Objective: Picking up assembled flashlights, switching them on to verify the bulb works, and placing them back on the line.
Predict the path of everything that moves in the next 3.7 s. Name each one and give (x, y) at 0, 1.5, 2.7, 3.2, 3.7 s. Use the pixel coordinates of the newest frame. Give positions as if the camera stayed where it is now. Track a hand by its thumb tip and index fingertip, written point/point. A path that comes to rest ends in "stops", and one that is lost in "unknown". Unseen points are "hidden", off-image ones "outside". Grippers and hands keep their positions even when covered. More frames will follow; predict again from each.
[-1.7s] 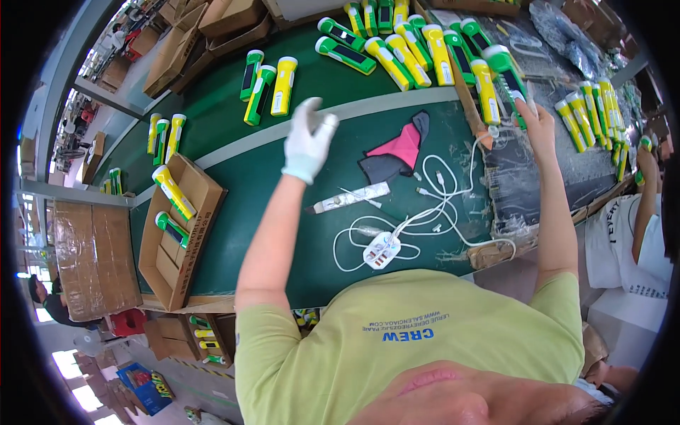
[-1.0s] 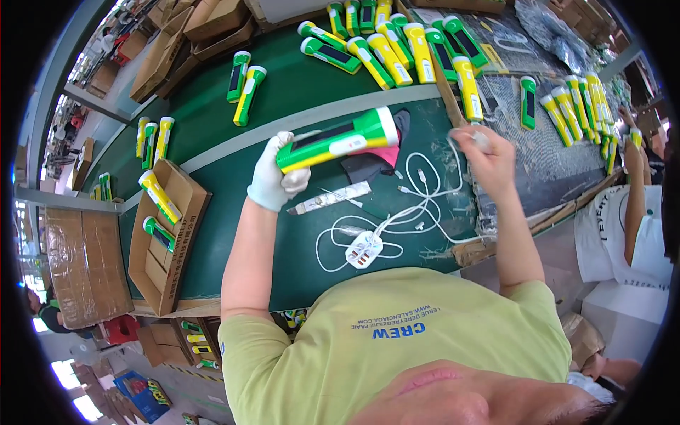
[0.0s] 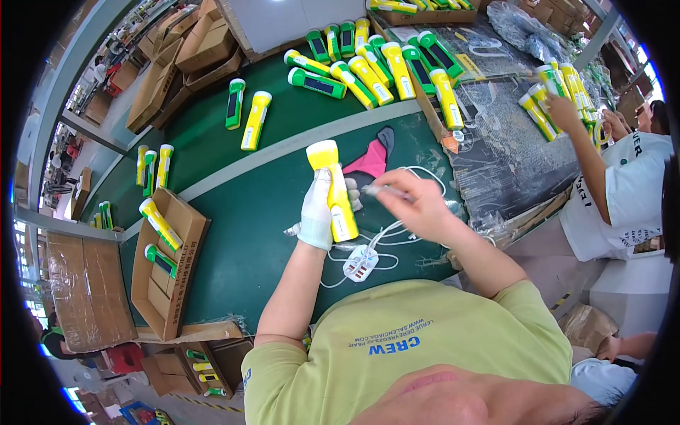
green and yellow flashlight: (335, 191) (352, 189) (361, 207) (359, 246) (397, 141)
white charging cable with plug: (385, 192) (381, 198) (380, 196) (420, 212) (444, 151)
left hand: (323, 170)/(340, 169) (323, 165)/(362, 162) (356, 188)/(355, 178) (361, 226)/(381, 236) (228, 171)/(249, 164)
right hand: (383, 190)/(380, 182) (380, 198)/(372, 193) (383, 193)/(378, 189) (397, 224)/(409, 188) (453, 107)/(447, 120)

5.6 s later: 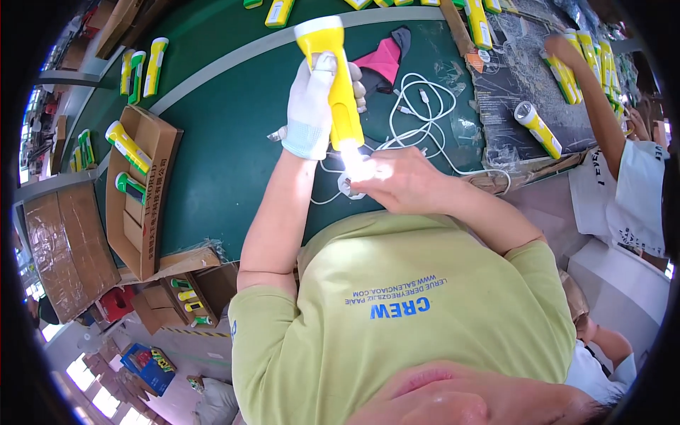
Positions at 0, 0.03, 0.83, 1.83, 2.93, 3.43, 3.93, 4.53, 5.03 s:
green and yellow flashlight: (336, 87) (338, 88) (350, 123) (338, 98) hidden hidden hidden hidden hidden
green and yellow flashlight: (279, 12) (279, 12) (279, 12) (279, 12) (285, 0) (401, 107) (404, 102) (337, 102) (353, 85)
white charging cable with plug: (363, 189) (364, 190) (384, 100) (417, 123) (507, 84) (503, 64) (431, 82) (381, 120) (379, 149)
left hand: (325, 59)/(343, 58) (327, 56)/(345, 57) (311, 78)/(365, 84) (293, 84)/(328, 72) (242, 18)/(256, 23) (253, 72)/(292, 74) (404, 119)/(394, 82) (323, 72)/(342, 78) (356, 65)/(361, 60)
right hand: (369, 193)/(360, 191) (369, 195)/(360, 191) (383, 101)/(371, 94) (400, 140)/(412, 95) (496, 80)/(494, 71) (473, 66)/(449, 51) (407, 89)/(410, 73) (397, 118)/(387, 108) (381, 151)/(373, 149)

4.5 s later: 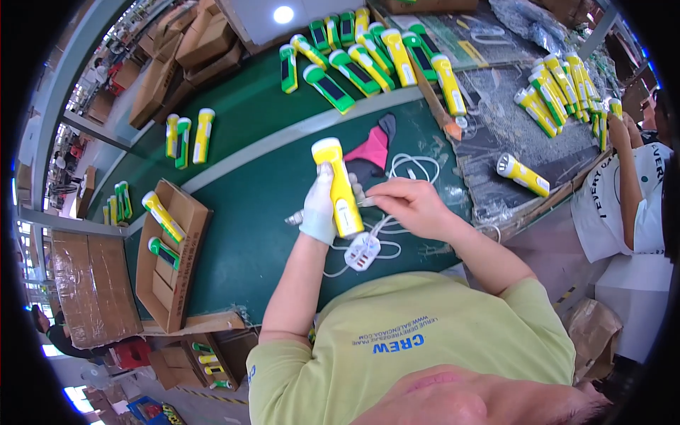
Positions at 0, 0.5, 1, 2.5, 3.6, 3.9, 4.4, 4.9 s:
green and yellow flashlight: (339, 188) (345, 177) (341, 177) (354, 201) (444, 90) (459, 65) stops
green and yellow flashlight: (203, 136) (203, 136) (203, 136) (203, 136) (203, 136) (218, 122) (285, 126) (369, 180)
white charging cable with plug: (372, 201) (373, 225) (368, 269) (386, 193) (453, 116) (496, 89) (441, 148) (412, 148)
left hand: (325, 164)/(342, 167) (346, 159)/(351, 153) (341, 153)/(350, 151) (351, 190)/(346, 176) (286, 146)/(290, 140) (230, 136)/(210, 133) (241, 142)/(257, 151) (368, 188)/(356, 154)
right hand: (385, 198)/(376, 190) (375, 226)/(368, 225) (377, 269)/(367, 267) (386, 192)/(379, 187) (449, 113)/(461, 110) (495, 79)/(495, 76) (424, 149)/(435, 154) (389, 174)/(390, 146)

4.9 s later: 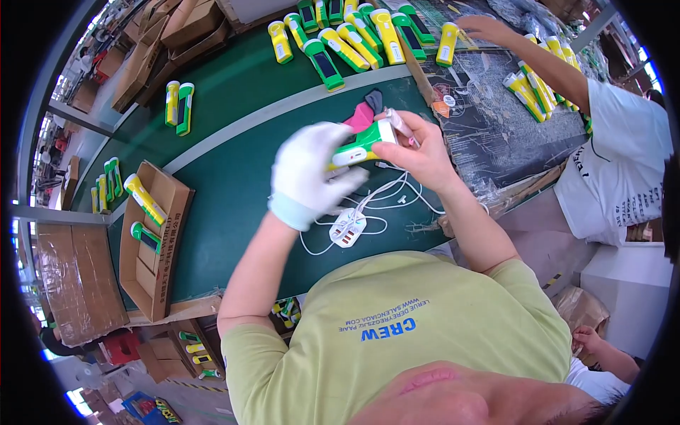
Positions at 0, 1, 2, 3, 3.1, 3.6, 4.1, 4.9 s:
green and yellow flashlight: (356, 149) (331, 152) (348, 175) (498, 68) (420, 78) (494, 74) stops
green and yellow flashlight: (323, 64) (323, 64) (323, 64) (323, 64) (323, 64) (317, 69) (354, 158) (344, 158)
white charging cable with plug: (398, 123) (356, 182) (373, 154) (491, 119) (450, 111) (459, 98) (395, 156) (405, 198)
left hand: (353, 165)/(340, 130) (335, 140)/(333, 129) (314, 142)/(357, 145) (337, 152)/(338, 129) (333, 139)/(334, 125) (333, 71)/(305, 65) (379, 152)/(364, 126) (325, 130)/(353, 130)
right hand: (375, 150)/(375, 123) (357, 194)/(351, 192) (373, 153)/(366, 149) (467, 102)/(457, 97) (451, 106)/(453, 99) (453, 99)/(458, 88) (394, 147)/(394, 135) (391, 223)/(377, 206)

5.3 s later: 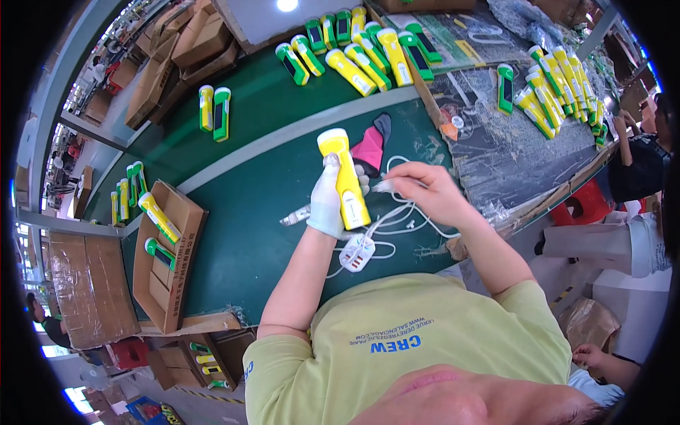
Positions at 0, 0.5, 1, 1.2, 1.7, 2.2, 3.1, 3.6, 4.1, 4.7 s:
green and yellow flashlight: (344, 178) (345, 171) (365, 180) (355, 196) (356, 199) (371, 239) (385, 168) (486, 83) (492, 82) (492, 82)
green and yellow flashlight: (221, 114) (221, 114) (221, 114) (221, 114) (221, 114) (221, 114) (221, 114) (240, 103) (298, 105) (369, 173)
white charging cable with plug: (390, 186) (379, 227) (373, 216) (385, 184) (383, 188) (411, 195) (402, 220) (505, 90) (446, 142) (416, 149)
left hand: (332, 155)/(350, 158) (345, 154)/(352, 146) (347, 162)/(371, 163) (329, 161)/(371, 160) (356, 183)/(358, 171) (368, 192)/(403, 223) (366, 179)/(381, 159) (255, 119)/(252, 117) (261, 132)/(268, 118) (345, 180)/(338, 147)
right hand: (396, 185)/(387, 180) (377, 229)/(373, 227) (381, 218)/(371, 216) (395, 179)/(387, 178) (390, 187)/(388, 185) (390, 199)/(394, 185) (388, 216)/(390, 185) (493, 89)/(506, 77) (429, 136)/(427, 132) (394, 162)/(390, 151)

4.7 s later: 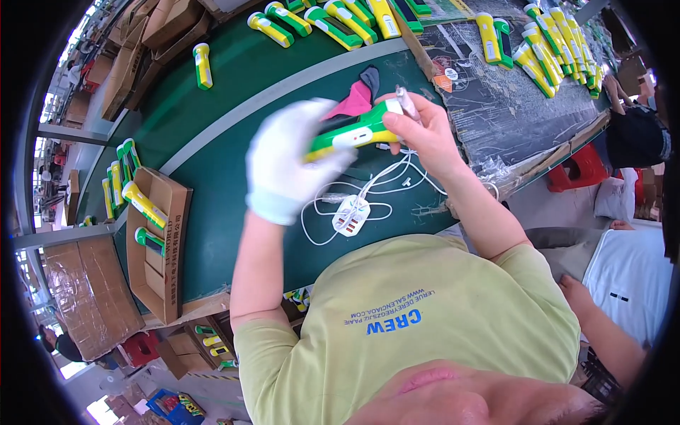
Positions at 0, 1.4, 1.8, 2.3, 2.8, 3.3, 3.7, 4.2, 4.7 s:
green and yellow flashlight: (356, 132) (324, 135) (344, 160) (342, 154) (315, 147) (398, 97) (469, 42) stops
green and yellow flashlight: (203, 66) (203, 66) (203, 66) (203, 66) (203, 66) (203, 66) (219, 57) (260, 50) (345, 140)
white charging cable with plug: (407, 104) (360, 231) (375, 132) (370, 139) (394, 142) (447, 131) (490, 61) (440, 104) (410, 109)
left hand: (330, 143)/(320, 107) (314, 112)/(339, 108) (316, 123)/(357, 126) (339, 139)/(345, 127) (323, 132)/(319, 122) (320, 124)/(312, 109) (240, 74)/(223, 77) (249, 86)/(240, 77) (334, 157)/(336, 125)
right hand: (384, 119)/(379, 108) (368, 225)/(360, 222) (376, 130)/(366, 128) (372, 136)/(367, 132) (382, 164)/(385, 132) (440, 107)/(448, 91) (482, 57)/(497, 51) (417, 98)/(418, 87) (384, 120)/(375, 119)

